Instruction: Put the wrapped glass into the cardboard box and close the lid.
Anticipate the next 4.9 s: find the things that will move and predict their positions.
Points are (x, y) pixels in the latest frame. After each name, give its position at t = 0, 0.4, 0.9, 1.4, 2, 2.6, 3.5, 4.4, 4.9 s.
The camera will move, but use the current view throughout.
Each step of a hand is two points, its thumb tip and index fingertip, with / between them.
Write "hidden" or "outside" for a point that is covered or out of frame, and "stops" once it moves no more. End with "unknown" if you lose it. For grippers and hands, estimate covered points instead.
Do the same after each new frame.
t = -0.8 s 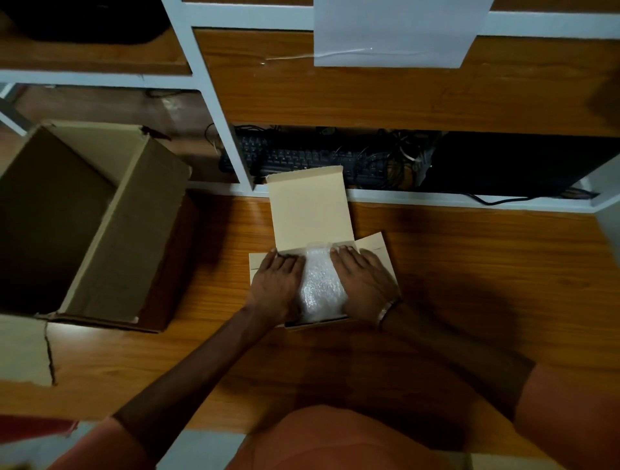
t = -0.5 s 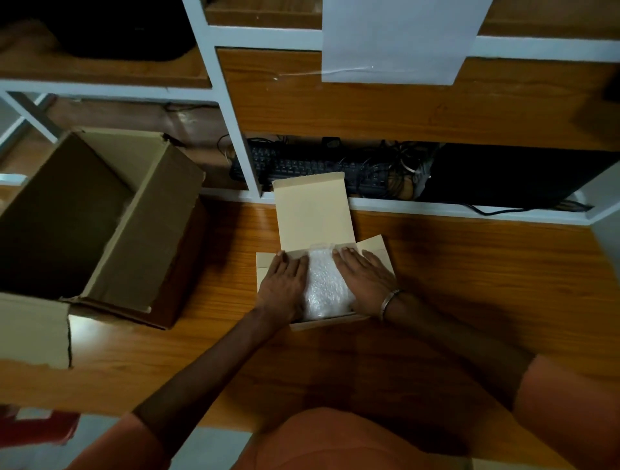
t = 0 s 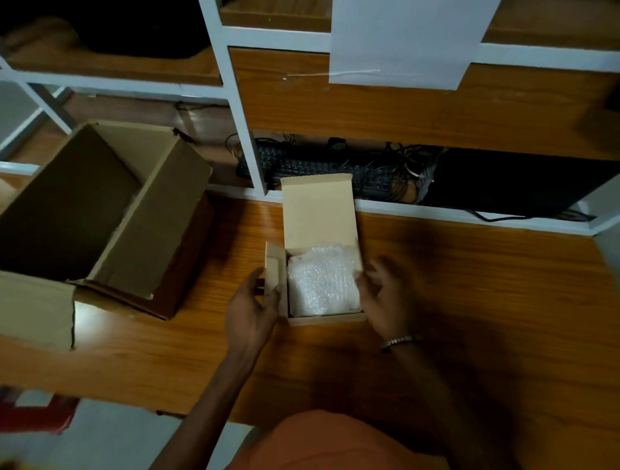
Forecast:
left hand: (278, 283)/(259, 264) (305, 297)/(309, 270) (309, 292)/(285, 264) (281, 271)/(287, 271) (291, 279)/(286, 264) (302, 317)/(294, 271) (287, 320)/(295, 297) (281, 321)/(290, 298) (280, 315)/(292, 291)
right hand: (357, 272)/(363, 262) (359, 292)/(351, 276) (344, 256)/(348, 232) (361, 267)/(359, 275) (372, 277)/(353, 254) (336, 312)/(337, 271) (340, 324)/(336, 296) (336, 323)/(331, 292) (327, 315)/(334, 265)

